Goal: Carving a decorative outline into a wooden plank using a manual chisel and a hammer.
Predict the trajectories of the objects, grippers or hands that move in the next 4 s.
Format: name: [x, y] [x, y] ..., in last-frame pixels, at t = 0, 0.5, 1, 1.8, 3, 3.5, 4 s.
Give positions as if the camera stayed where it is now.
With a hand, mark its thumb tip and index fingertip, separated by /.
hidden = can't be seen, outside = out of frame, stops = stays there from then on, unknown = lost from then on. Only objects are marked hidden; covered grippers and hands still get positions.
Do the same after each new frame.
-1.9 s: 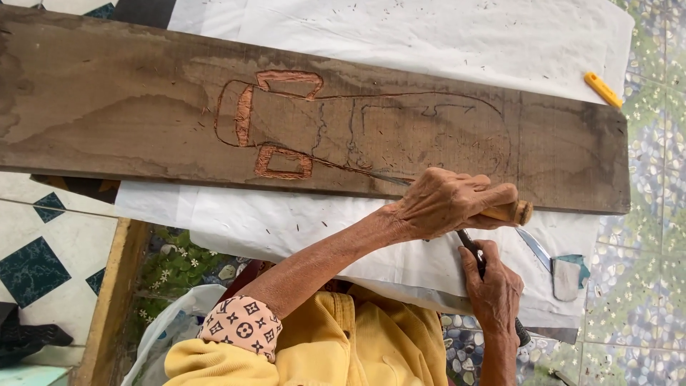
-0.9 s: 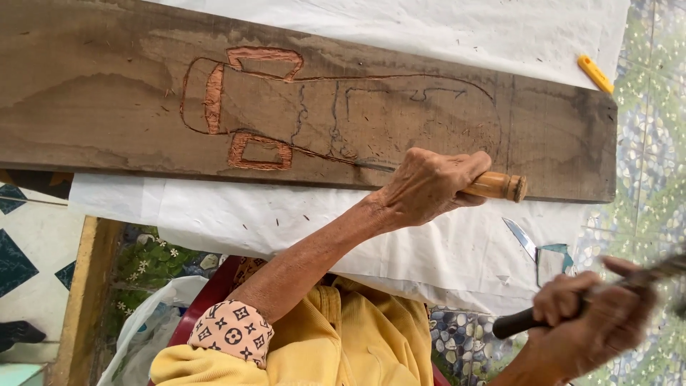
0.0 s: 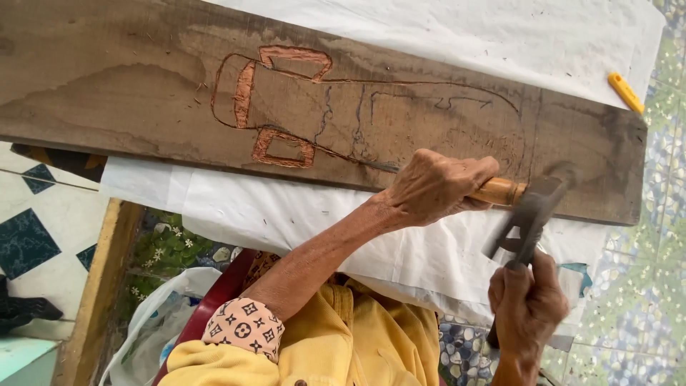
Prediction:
wooden-handled chisel: [448, 179] [444, 183] [437, 177] [430, 173] [435, 186] [431, 177] [428, 171]
black-handled claw hammer: [522, 257] [560, 268] [589, 310] [533, 268] [526, 288] [513, 252] [551, 268]
left hand: [501, 204]/[479, 179] [495, 209]/[472, 182] [488, 194]/[462, 175] [479, 186]/[452, 173] [489, 197]/[462, 188] [474, 174]/[458, 174] [477, 175]/[454, 168]
right hand: [518, 259]/[505, 251] [557, 261]/[535, 249] [624, 300]/[601, 275] [522, 272]/[510, 247] [522, 285]/[502, 274] [505, 245]/[488, 234] [551, 268]/[529, 251]

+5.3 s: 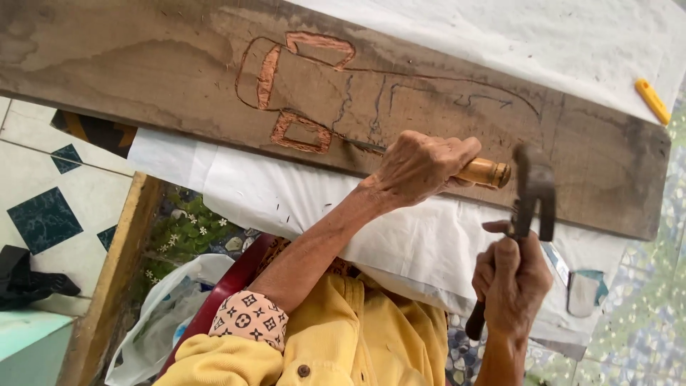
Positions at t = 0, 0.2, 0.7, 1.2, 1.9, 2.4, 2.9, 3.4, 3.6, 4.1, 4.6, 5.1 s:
wooden-handled chisel: [431, 161] [428, 171] [329, 121] [309, 183] [311, 130] [312, 132] [329, 130] [317, 153] [298, 209] [326, 178] [319, 175] [311, 147]
black-handled claw hammer: [512, 249] [535, 267] [482, 268] [494, 281] stops
left hand: [478, 160]/[458, 159] [480, 173]/[459, 170] [382, 119]/[375, 118] [350, 184]/[368, 167] [352, 143]/[349, 126] [347, 143]/[346, 128] [365, 148]/[367, 133] [349, 170]/[376, 153] [329, 238]/[339, 231] [371, 220]/[399, 169] [361, 211]/[388, 160] [363, 161]/[360, 140]
right hand: [510, 237]/[487, 231] [526, 253]/[530, 242] [460, 254]/[463, 245] [466, 262]/[474, 257] stops

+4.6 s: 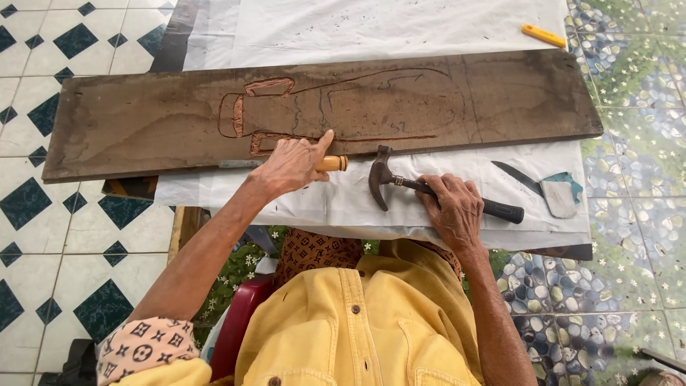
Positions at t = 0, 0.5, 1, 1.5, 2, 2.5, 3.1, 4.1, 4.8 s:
wooden-handled chisel: [285, 164] [268, 140] [266, 163] [271, 172] [274, 176] [259, 177] [272, 171] [404, 127] [398, 121]
left hand: [328, 182]/[332, 136] [309, 139]/[300, 124] [299, 169]/[308, 144] [301, 178]/[314, 137] [306, 175]/[309, 161] [290, 178]/[299, 136] [324, 181]/[313, 150] [445, 131]/[448, 107] [443, 124]/[427, 108]
right hand: [418, 189]/[421, 180] [418, 189]/[421, 181] [417, 188]/[422, 181] [415, 189]/[421, 182] [416, 190]/[419, 182] [417, 190]/[418, 182] [413, 190]/[418, 181] [427, 197]/[437, 189] [429, 191]/[438, 190]

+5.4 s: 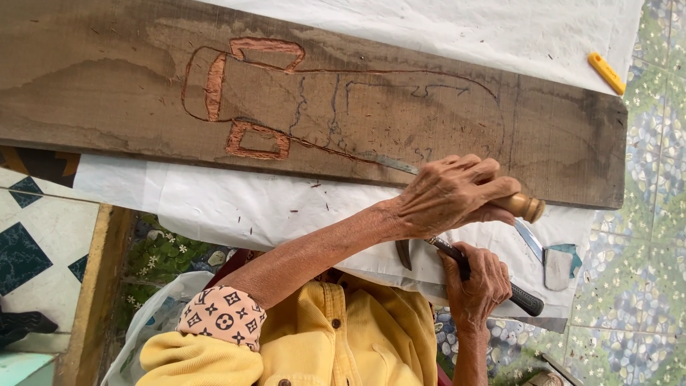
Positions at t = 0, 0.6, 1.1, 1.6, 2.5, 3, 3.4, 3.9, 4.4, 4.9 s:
wooden-handled chisel: [459, 182] [458, 176] [457, 171] [456, 171] [463, 167] [463, 171] [457, 171] [452, 170] [453, 170] [444, 166]
black-handled claw hammer: [472, 268] [469, 264] [468, 263] [469, 265] [556, 294] [595, 284] [582, 267] [530, 261] [569, 260] [527, 263]
left hand: [514, 222]/[513, 188] [522, 205]/[504, 184] [516, 193]/[498, 176] [517, 190]/[499, 174] [503, 180]/[493, 164] [502, 185]/[494, 172] [499, 181]/[487, 172] [494, 186]/[481, 172] [494, 177]/[482, 169] [489, 165]/[474, 163]
right hand: [447, 249]/[456, 249] [448, 251]/[455, 249] [445, 249]/[456, 249] [445, 249]/[457, 250] [546, 281]/[546, 275] [612, 274]/[614, 254] [586, 259]/[585, 239] [529, 245]/[524, 223] [580, 251]/[570, 226] [524, 249]/[531, 230]

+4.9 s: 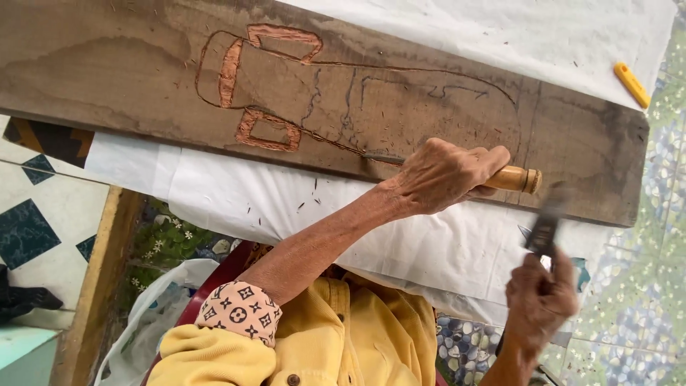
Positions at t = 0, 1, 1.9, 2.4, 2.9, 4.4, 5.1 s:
wooden-handled chisel: [456, 169] [375, 188] [321, 175] [321, 177] [315, 174] [390, 210] [461, 184]
black-handled claw hammer: [533, 273] [470, 261] [477, 272] [477, 274] [477, 273] [473, 265] [467, 261]
left hand: [502, 172]/[487, 169] [420, 207]/[416, 197] [369, 181]/[361, 169] [369, 179]/[361, 170] [368, 177]/[361, 160] [439, 246]/[437, 221] [518, 219]/[511, 190]
right hand: [531, 258]/[539, 240] [441, 250]/[451, 243] [449, 262]/[465, 255] [450, 264]/[464, 258] [449, 263]/[464, 258] [439, 252]/[453, 244] [442, 250]/[450, 241]

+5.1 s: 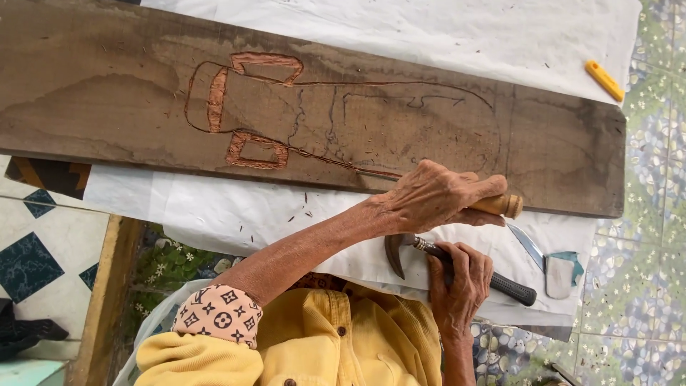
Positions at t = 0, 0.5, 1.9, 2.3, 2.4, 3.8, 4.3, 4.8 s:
wooden-handled chisel: [444, 190] [454, 173] [453, 179] [445, 175] [445, 175] [448, 187] [444, 183] [445, 177]
black-handled claw hammer: [459, 264] [459, 261] [458, 258] [457, 259] [457, 259] [550, 279] [534, 272] [556, 272]
left hand: [500, 219]/[490, 192] [504, 185]/[496, 169] [506, 196]/[503, 172] [501, 189]/[498, 169] [500, 188]/[494, 170] [488, 199]/[474, 187] [489, 196]/[471, 185] [490, 191]/[465, 176]
right hand: [434, 254]/[441, 245] [434, 252]/[441, 242] [433, 249]/[439, 240] [433, 249]/[438, 241] [433, 249]/[438, 241] [554, 258]/[547, 251] [530, 255]/[522, 248] [565, 258]/[556, 244]

